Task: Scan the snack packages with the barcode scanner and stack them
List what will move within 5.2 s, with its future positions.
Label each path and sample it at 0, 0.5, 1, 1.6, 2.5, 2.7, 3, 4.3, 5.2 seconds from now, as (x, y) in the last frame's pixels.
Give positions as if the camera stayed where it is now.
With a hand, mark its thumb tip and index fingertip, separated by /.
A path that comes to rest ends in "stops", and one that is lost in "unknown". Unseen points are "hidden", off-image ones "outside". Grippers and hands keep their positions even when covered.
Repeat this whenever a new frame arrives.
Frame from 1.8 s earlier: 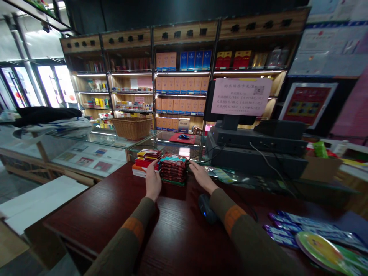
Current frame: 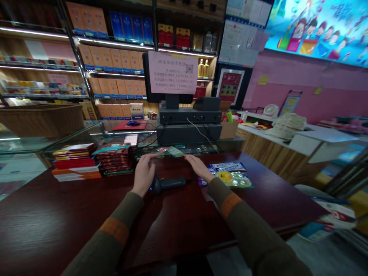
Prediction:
green and yellow lollipop package: (233, 179) (233, 179) (225, 180) (217, 179) (190, 161) (184, 158) (172, 157) (161, 153) (160, 159)
left hand: (152, 163)/(157, 157) (180, 164)/(186, 159) (209, 176)/(213, 169) (224, 187)/(218, 169) (185, 167)/(184, 152) (177, 165)/(177, 149) (165, 165)/(164, 148) (147, 165)/(142, 152) (147, 166)/(143, 150)
right hand: (187, 156)/(182, 157) (204, 156)/(198, 157) (215, 158)/(210, 160) (215, 153)/(208, 153) (200, 169)/(200, 155) (194, 168)/(194, 154) (182, 167)/(183, 152) (168, 155)/(169, 154) (169, 156)/(166, 156)

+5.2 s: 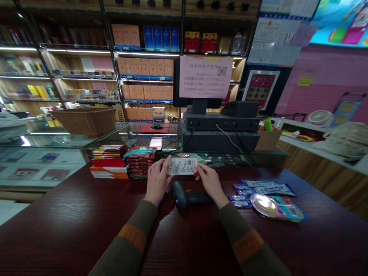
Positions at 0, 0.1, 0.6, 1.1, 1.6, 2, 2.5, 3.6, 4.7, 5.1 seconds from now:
green and yellow lollipop package: (183, 166) (182, 167) (177, 165) (174, 165) (173, 165) (174, 165) (174, 166) (175, 165) (179, 168) (179, 166)
black barcode scanner: (189, 196) (189, 196) (189, 196) (187, 197) (191, 192) (199, 181) (199, 182) (192, 193) stops
left hand: (172, 174)/(170, 157) (171, 174)/(170, 157) (167, 174)/(167, 158) (164, 175)/(163, 159) (164, 175)/(162, 159) (163, 175)/(162, 159) (162, 176)/(162, 159) (164, 176)/(163, 159) (167, 177)/(167, 159) (166, 172)/(165, 158)
right hand: (196, 166)/(192, 165) (196, 167)/(192, 166) (198, 176)/(196, 168) (191, 212)/(187, 188) (195, 203)/(191, 186) (202, 192)/(199, 178) (202, 191)/(200, 179) (195, 196)/(193, 184) (193, 170)/(191, 162) (194, 171)/(192, 161)

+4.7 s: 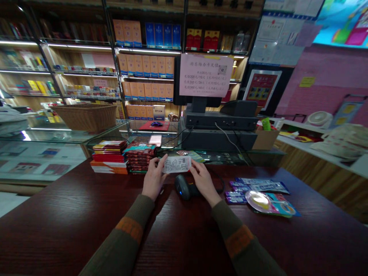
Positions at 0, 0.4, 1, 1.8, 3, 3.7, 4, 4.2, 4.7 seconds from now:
green and yellow lollipop package: (177, 164) (178, 163) (180, 162) (182, 159) (168, 161) (121, 181) (110, 190) (109, 192) (108, 197)
left hand: (165, 173)/(166, 155) (165, 168)/(164, 154) (164, 167)/(166, 166) (165, 166)/(166, 165) (153, 176)/(156, 163) (109, 194)/(112, 179) (100, 199)/(103, 186) (96, 200)/(103, 186) (92, 204)/(101, 189)
right hand: (191, 167)/(189, 159) (192, 167)/(190, 158) (196, 163)/(195, 160) (197, 167)/(199, 160) (177, 176)/(178, 162) (128, 205)/(134, 184) (115, 214)/(123, 194) (111, 214)/(121, 195) (107, 218)/(120, 198)

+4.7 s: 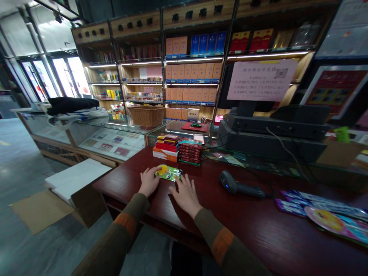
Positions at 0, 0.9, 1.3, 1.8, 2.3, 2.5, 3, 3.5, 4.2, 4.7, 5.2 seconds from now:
pink and blue lollipop package: (339, 225) (339, 225) (339, 225) (339, 225) (339, 225) (339, 225) (339, 225) (339, 225) (325, 216) (304, 199) (304, 198)
left hand: (156, 176)/(160, 168) (155, 177)/(160, 170) (155, 177)/(160, 169) (165, 173)/(169, 166) (183, 170)/(188, 163) (192, 169)/(197, 162) (223, 169)/(229, 163) (252, 174)/(259, 168) (274, 186)/(283, 182) (287, 194)/(287, 183) (298, 200)/(288, 184)
right hand: (170, 188)/(175, 177) (169, 192)/(173, 181) (170, 191)/(174, 180) (180, 185)/(183, 174) (198, 178)/(201, 167) (210, 175)/(212, 165) (250, 175)/(250, 169) (291, 188)/(293, 182) (305, 198)/(296, 194) (291, 187)/(285, 184) (293, 182)/(286, 180)

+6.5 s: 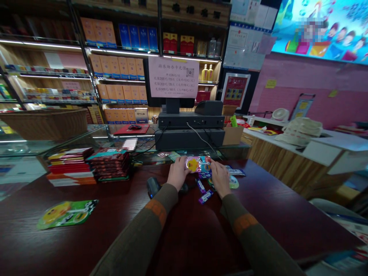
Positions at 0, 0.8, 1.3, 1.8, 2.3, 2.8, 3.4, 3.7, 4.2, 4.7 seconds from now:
pink and blue lollipop package: (198, 164) (168, 159) (156, 161) (154, 160) (154, 163) (154, 166) (155, 168) (152, 167) (147, 166) (147, 166)
left hand: (189, 171)/(188, 158) (157, 166)/(158, 155) (143, 171)/(143, 157) (142, 170)/(142, 163) (142, 169)/(142, 161) (144, 175)/(143, 158) (145, 176)/(145, 159) (141, 176)/(141, 160) (137, 177)/(137, 160) (136, 176)/(136, 160)
right hand: (214, 164)/(210, 160) (181, 163)/(181, 155) (170, 169)/(168, 155) (167, 164)/(168, 162) (170, 162)/(169, 162) (167, 161)/(166, 161) (168, 162)/(166, 162) (170, 163)/(170, 157) (163, 191)/(164, 179) (167, 200)/(164, 186)

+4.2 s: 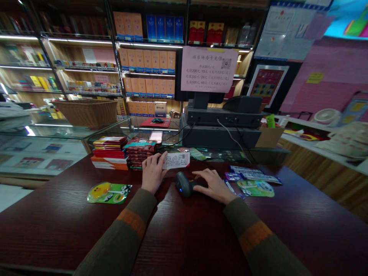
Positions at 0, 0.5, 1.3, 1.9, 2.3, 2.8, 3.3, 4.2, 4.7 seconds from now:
pink and blue lollipop package: (177, 159) (176, 160) (175, 160) (174, 161) (175, 159) (179, 160) (185, 163) (184, 162) (186, 158)
black barcode scanner: (190, 186) (191, 186) (199, 177) (195, 184) stops
left hand: (165, 169)/(166, 153) (165, 168)/(166, 153) (163, 169)/(165, 153) (162, 168)/(164, 153) (163, 168)/(164, 152) (167, 167)/(168, 152) (173, 168)/(175, 155) (169, 163)/(168, 163) (170, 160)/(170, 158)
right hand: (193, 187)/(192, 174) (195, 196)/(192, 182) (204, 186)/(201, 174) (200, 194)/(196, 178) (199, 195)/(195, 180) (200, 164)/(198, 159) (199, 164)/(197, 163) (202, 161)/(199, 163) (205, 161)/(200, 160)

